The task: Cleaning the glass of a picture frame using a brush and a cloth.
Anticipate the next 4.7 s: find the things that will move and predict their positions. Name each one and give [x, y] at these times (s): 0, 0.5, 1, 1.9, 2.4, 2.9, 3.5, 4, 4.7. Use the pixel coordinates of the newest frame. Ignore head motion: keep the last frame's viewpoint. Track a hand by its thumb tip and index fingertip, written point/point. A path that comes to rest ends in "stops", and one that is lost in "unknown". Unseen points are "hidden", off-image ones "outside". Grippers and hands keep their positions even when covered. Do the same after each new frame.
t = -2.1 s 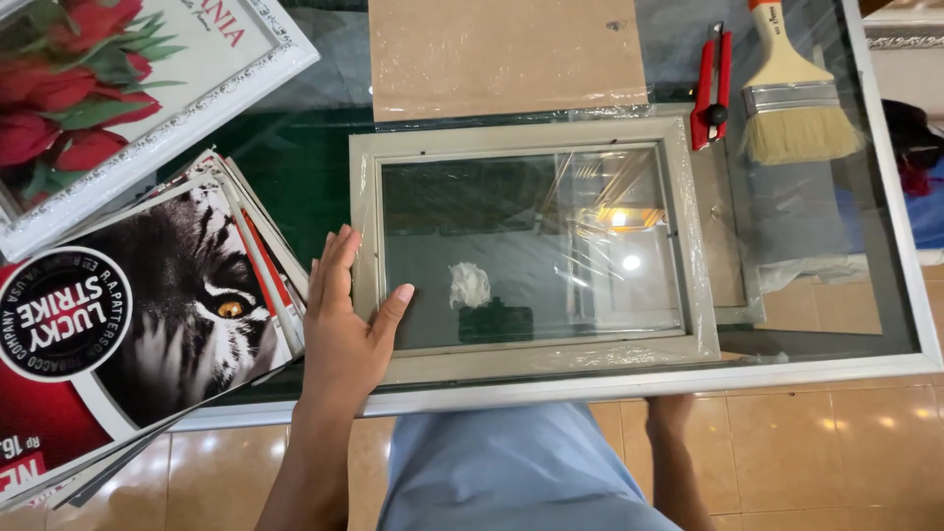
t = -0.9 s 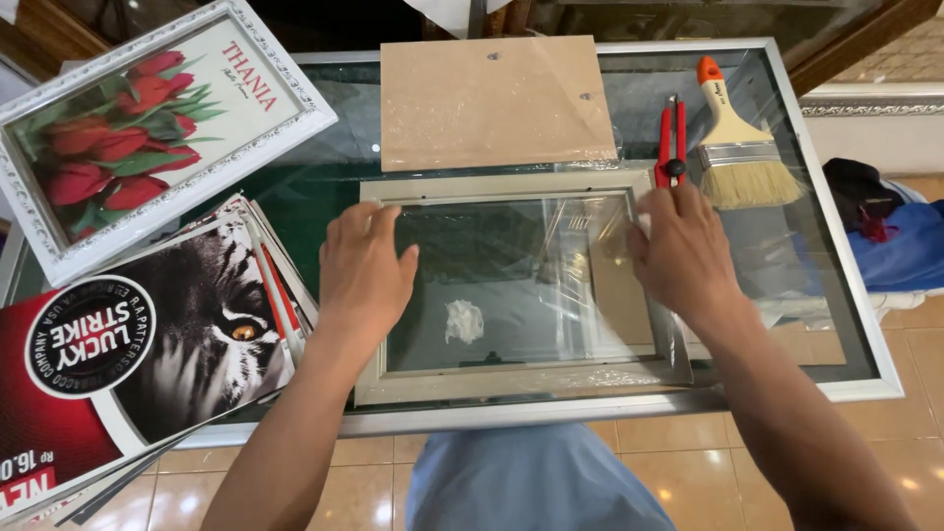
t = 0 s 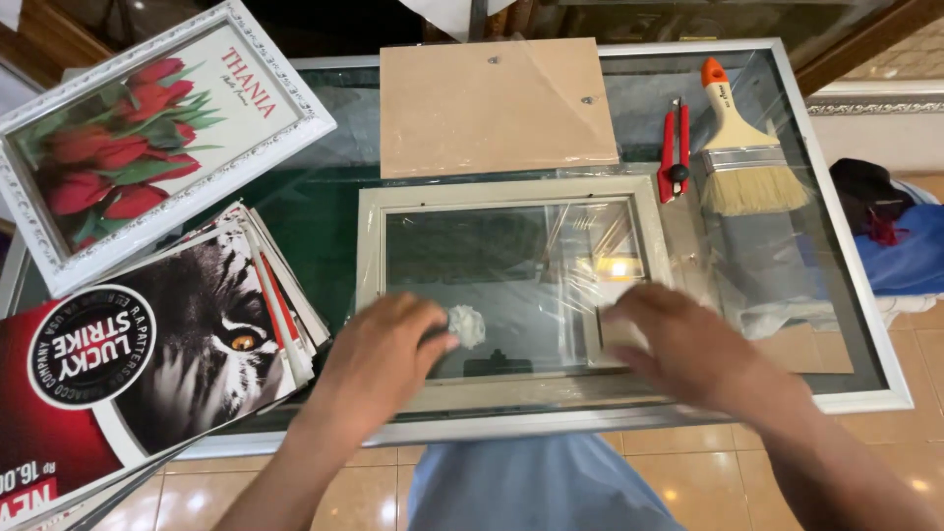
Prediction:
left hand: [455, 328]/[441, 308] [466, 428]/[442, 397] [393, 293]/[377, 279] [390, 290]/[378, 274] [382, 292]/[360, 264] [382, 296]/[359, 268] [388, 295]/[365, 268] [410, 362]/[372, 318] [447, 422]/[398, 348]
right hand: [617, 332]/[614, 301] [593, 417]/[613, 388] [655, 286]/[674, 270] [659, 284]/[671, 274] [646, 282]/[660, 274] [645, 282]/[663, 277] [650, 285]/[665, 276] [762, 409]/[744, 412] [714, 396]/[671, 366]

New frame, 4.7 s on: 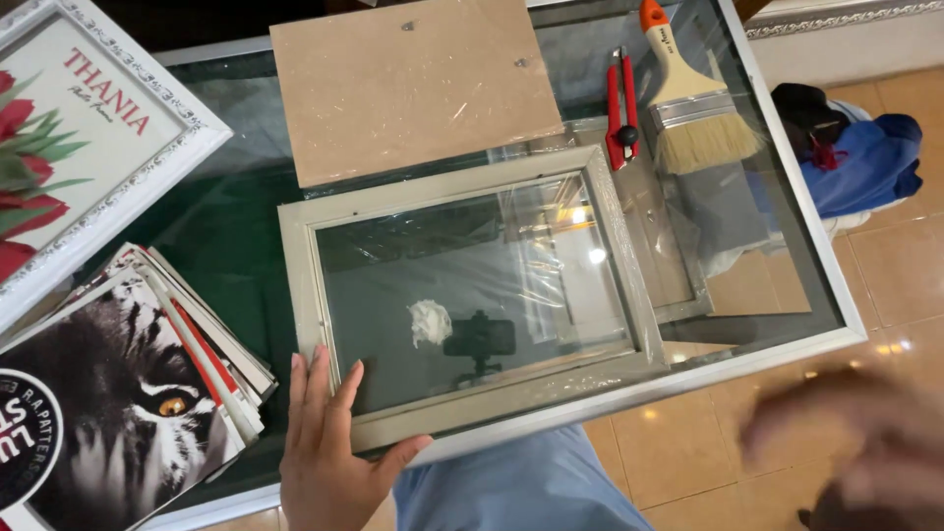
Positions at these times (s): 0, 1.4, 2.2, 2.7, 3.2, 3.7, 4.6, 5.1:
wide paintbrush with orange-tipped handle: [686, 89] [656, 132] [536, 186] [379, 232] [299, 217] [682, 194] [560, 257] [401, 268]
left hand: [426, 435]/[358, 367] [426, 431]/[357, 365] [427, 432]/[358, 364] [423, 435]/[353, 368] [431, 433]/[343, 366] [438, 429]/[343, 353] [428, 426]/[341, 349] [424, 431]/[317, 357]
right hand: [698, 368]/[649, 341] [602, 152]/[592, 107] [519, 196]/[519, 185] [369, 229]/[378, 211] [280, 228]/[267, 189] [658, 201]/[640, 159] [554, 258]/[542, 215] [371, 288]/[349, 245]

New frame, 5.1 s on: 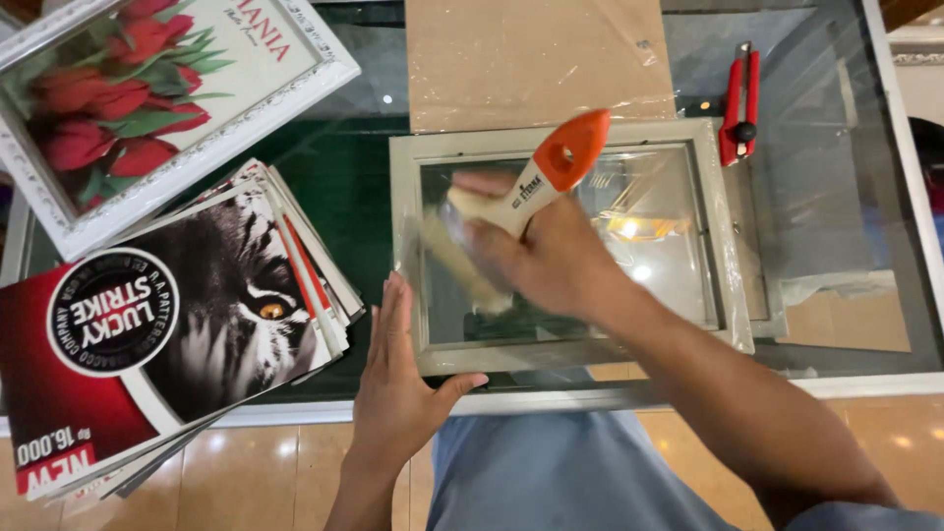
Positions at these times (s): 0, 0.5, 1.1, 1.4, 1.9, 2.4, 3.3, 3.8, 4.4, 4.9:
wide paintbrush with orange-tipped handle: [501, 214] [505, 321] [500, 275] [592, 275] [797, 269] [672, 314] [433, 192] [675, 195] [384, 147] [530, 149]
left hand: [484, 377]/[400, 286] [480, 375]/[385, 286] [481, 375]/[387, 287] [482, 374]/[385, 289] [482, 370]/[387, 285] [508, 388]/[424, 260] [458, 212]/[455, 169] [701, 214]/[678, 161] [424, 160]/[409, 99] [555, 164]/[548, 123]
right hand: [476, 224]/[460, 182] [487, 351]/[455, 309] [471, 291]/[476, 229] [566, 287]/[566, 226] [766, 287]/[750, 231] [657, 315]/[667, 264] [743, 150]/[736, 188] [755, 148]/[740, 189] [754, 142]/[742, 181] [755, 151]/[742, 186]

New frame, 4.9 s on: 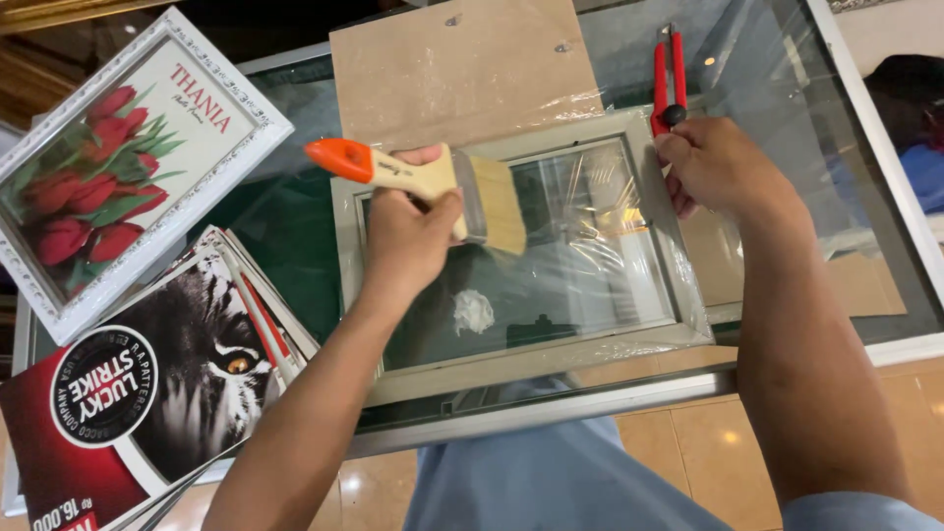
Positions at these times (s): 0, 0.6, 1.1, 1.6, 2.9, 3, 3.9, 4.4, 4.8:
wide paintbrush with orange-tipped handle: [428, 183] [651, 118] [631, 366] [580, 234] [517, 399] [511, 366] [418, 306] [385, 263] [374, 150]
left hand: [453, 193]/[441, 155] [630, 159]/[603, 103] [602, 397]/[574, 378] [573, 412]/[565, 346] [561, 457]/[536, 364] [557, 457]/[530, 359] [430, 394]/[363, 341] [434, 395]/[338, 344] [431, 394]/[342, 342]
right hand: [664, 140]/[661, 176] [694, 148]/[670, 149] [624, 402]/[588, 356] [639, 254]/[535, 221] [530, 375]/[487, 347] [515, 358]/[475, 341] [434, 308]/[377, 309] [400, 253]/[346, 261] [368, 174]/[370, 161]

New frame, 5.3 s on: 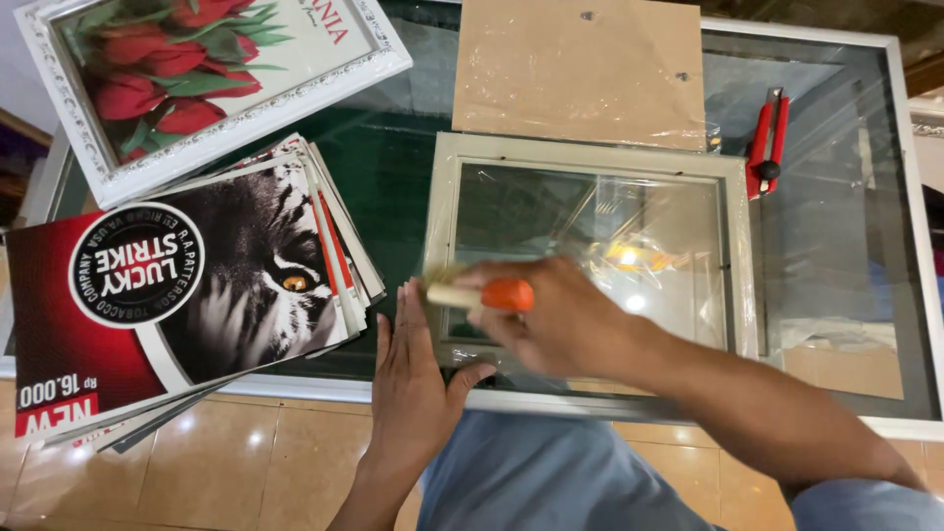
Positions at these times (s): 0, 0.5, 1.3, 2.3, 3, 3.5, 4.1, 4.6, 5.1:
wide paintbrush with orange-tipped handle: [460, 292] [732, 317] [501, 173] [526, 343] [653, 172] [591, 201] [591, 315] [601, 279] [745, 193]
left hand: [492, 369]/[412, 295] [485, 371]/[393, 296] [492, 191]/[507, 157] [496, 351]/[512, 318] [433, 231]/[404, 191] [510, 159]/[517, 137] [541, 151]/[531, 157] [542, 148]/[530, 154] [616, 160]/[609, 159]
right hand: [483, 300]/[456, 268] [689, 324]/[691, 272] [525, 188]/[503, 163] [549, 351]/[516, 319] [660, 205]/[642, 190] [613, 205]/[600, 177] [633, 334]/[592, 299] [617, 315]/[627, 318] [741, 205]/[732, 171]

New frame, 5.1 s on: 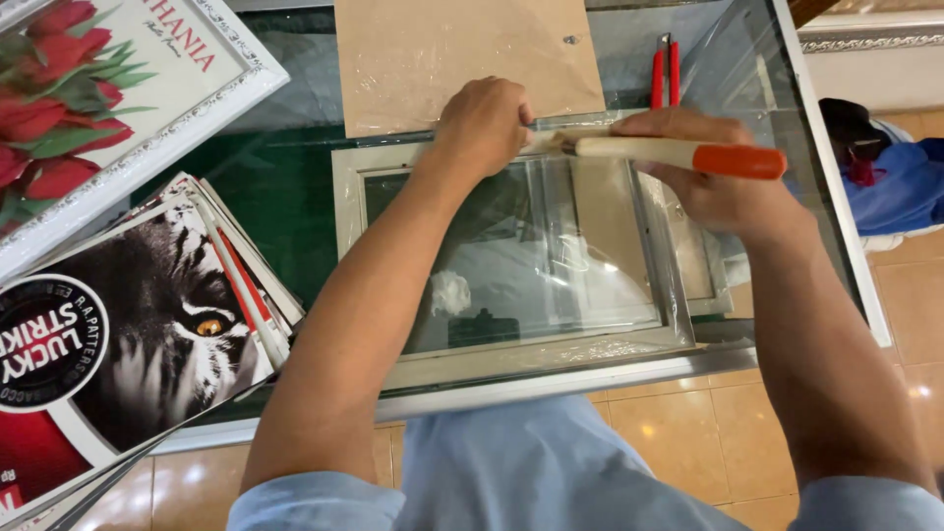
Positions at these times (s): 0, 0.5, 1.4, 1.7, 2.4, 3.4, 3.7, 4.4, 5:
wide paintbrush with orange-tipped handle: [642, 148] [642, 270] [766, 195] [608, 248] [351, 279] [639, 194] [617, 204] [359, 182] [768, 148]
left hand: [529, 135]/[520, 135] [541, 123]/[533, 123] [552, 134]/[530, 133] [648, 222]/[646, 185] [350, 273]/[337, 263] [659, 199]/[644, 181] [587, 246]/[569, 203] [435, 383]/[338, 301] [428, 383]/[339, 302]
right hand: [640, 161]/[626, 128] [663, 273]/[626, 246] [761, 262]/[749, 270] [627, 283]/[659, 264] [677, 239]/[665, 216] [671, 261]/[730, 138] [595, 275]/[598, 136] [346, 261]/[334, 170] [673, 186]/[729, 175]

